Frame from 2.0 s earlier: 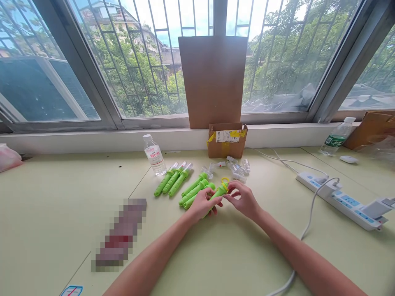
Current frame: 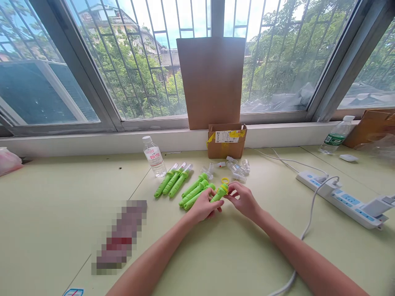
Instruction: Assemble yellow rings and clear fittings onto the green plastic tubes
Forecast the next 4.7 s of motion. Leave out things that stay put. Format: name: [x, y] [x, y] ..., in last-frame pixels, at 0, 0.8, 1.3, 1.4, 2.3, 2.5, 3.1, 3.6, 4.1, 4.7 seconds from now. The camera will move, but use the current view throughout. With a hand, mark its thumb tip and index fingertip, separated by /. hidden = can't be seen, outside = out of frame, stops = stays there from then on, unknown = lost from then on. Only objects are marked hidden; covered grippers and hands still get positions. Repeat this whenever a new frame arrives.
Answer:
left hand: [225, 202]/[218, 198] [220, 193]/[220, 203] [223, 197]/[221, 201] [222, 195]/[222, 203] [223, 197]/[220, 200] [223, 196]/[222, 202] [226, 201]/[218, 199] [225, 199]/[220, 199] stops

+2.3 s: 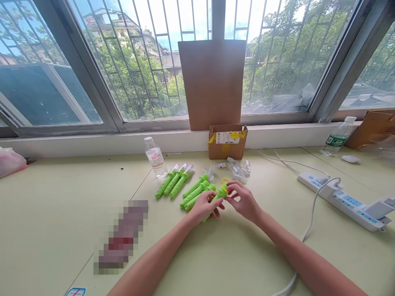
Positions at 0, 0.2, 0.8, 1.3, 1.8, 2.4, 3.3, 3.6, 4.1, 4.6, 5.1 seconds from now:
green plastic tube: [215, 201] [216, 201] [215, 201] [215, 201] [217, 199] [217, 199] [220, 193] stops
yellow plastic ring: [225, 188] [224, 188] [223, 190] [223, 189] [224, 189] [226, 189] [230, 185] stops
left hand: [223, 198]/[220, 201] [223, 197]/[222, 203] [226, 202]/[218, 200] [225, 200]/[221, 200] [225, 198]/[224, 204] [224, 198]/[225, 202] [219, 200]/[218, 191] [220, 200]/[219, 191] [219, 200]/[218, 192] [219, 198]/[218, 189] [221, 199]/[220, 193]
right hand: [225, 196]/[226, 194] [226, 195]/[227, 195] [226, 196]/[228, 196] [226, 195]/[227, 195] [227, 196]/[228, 195] [227, 195]/[228, 194] [230, 190]/[233, 187] stops

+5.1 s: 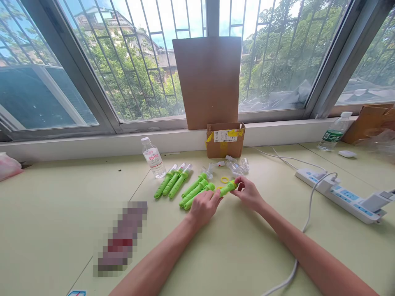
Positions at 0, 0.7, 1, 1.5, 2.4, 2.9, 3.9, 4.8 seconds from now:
left hand: [220, 198]/[220, 192] [221, 198]/[217, 193] [220, 198]/[216, 193] [219, 196]/[214, 192] [218, 195]/[213, 195] [219, 196]/[213, 195] [217, 195]/[216, 192] [219, 196]/[213, 194]

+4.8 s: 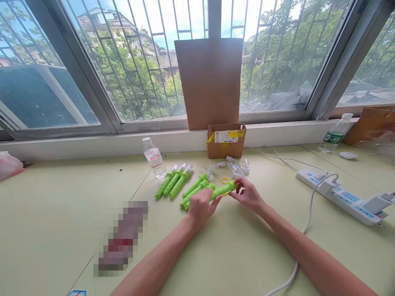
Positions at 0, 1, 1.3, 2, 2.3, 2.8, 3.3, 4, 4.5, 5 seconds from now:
left hand: [220, 197]/[214, 194] [220, 198]/[219, 194] [221, 197]/[217, 193] [219, 194]/[211, 203] [222, 197]/[216, 191] [220, 197]/[216, 193] [219, 194]/[212, 198] [218, 194]/[212, 201] [217, 194]/[211, 201] [217, 194]/[212, 204]
right hand: [230, 193]/[234, 187] [231, 190]/[235, 187] [230, 190]/[235, 186] [230, 190]/[234, 188] [231, 189]/[235, 188] [230, 190]/[235, 186] [230, 191]/[234, 193] [235, 183]/[240, 181] stops

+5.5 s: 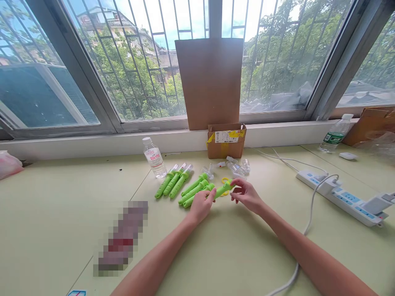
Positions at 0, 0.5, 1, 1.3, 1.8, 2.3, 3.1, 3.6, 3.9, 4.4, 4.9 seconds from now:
right hand: [231, 193]/[232, 187] [244, 180]/[242, 179] [240, 180]/[240, 181] [240, 179]/[240, 180] [246, 175]/[243, 175] [243, 185]/[240, 176] [244, 186]/[240, 184] [241, 183]/[240, 181] [244, 175]/[244, 177] [246, 173]/[247, 178] [245, 176]/[245, 177]

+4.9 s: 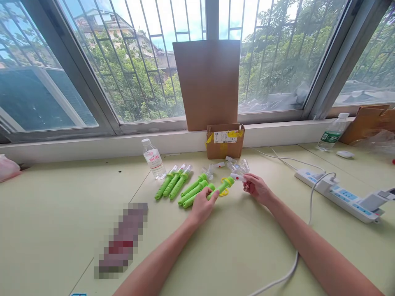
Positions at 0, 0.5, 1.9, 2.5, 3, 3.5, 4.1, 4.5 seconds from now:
green plastic tube: [220, 189] [223, 193] [218, 195] stops
yellow plastic ring: [228, 183] [232, 189] [222, 189] stops
clear plastic fitting: [239, 178] [242, 183] [228, 182] [224, 181] stops
left hand: [218, 191]/[213, 199] [221, 195]/[217, 201] [224, 200]/[215, 207] [226, 198]/[214, 207] unknown

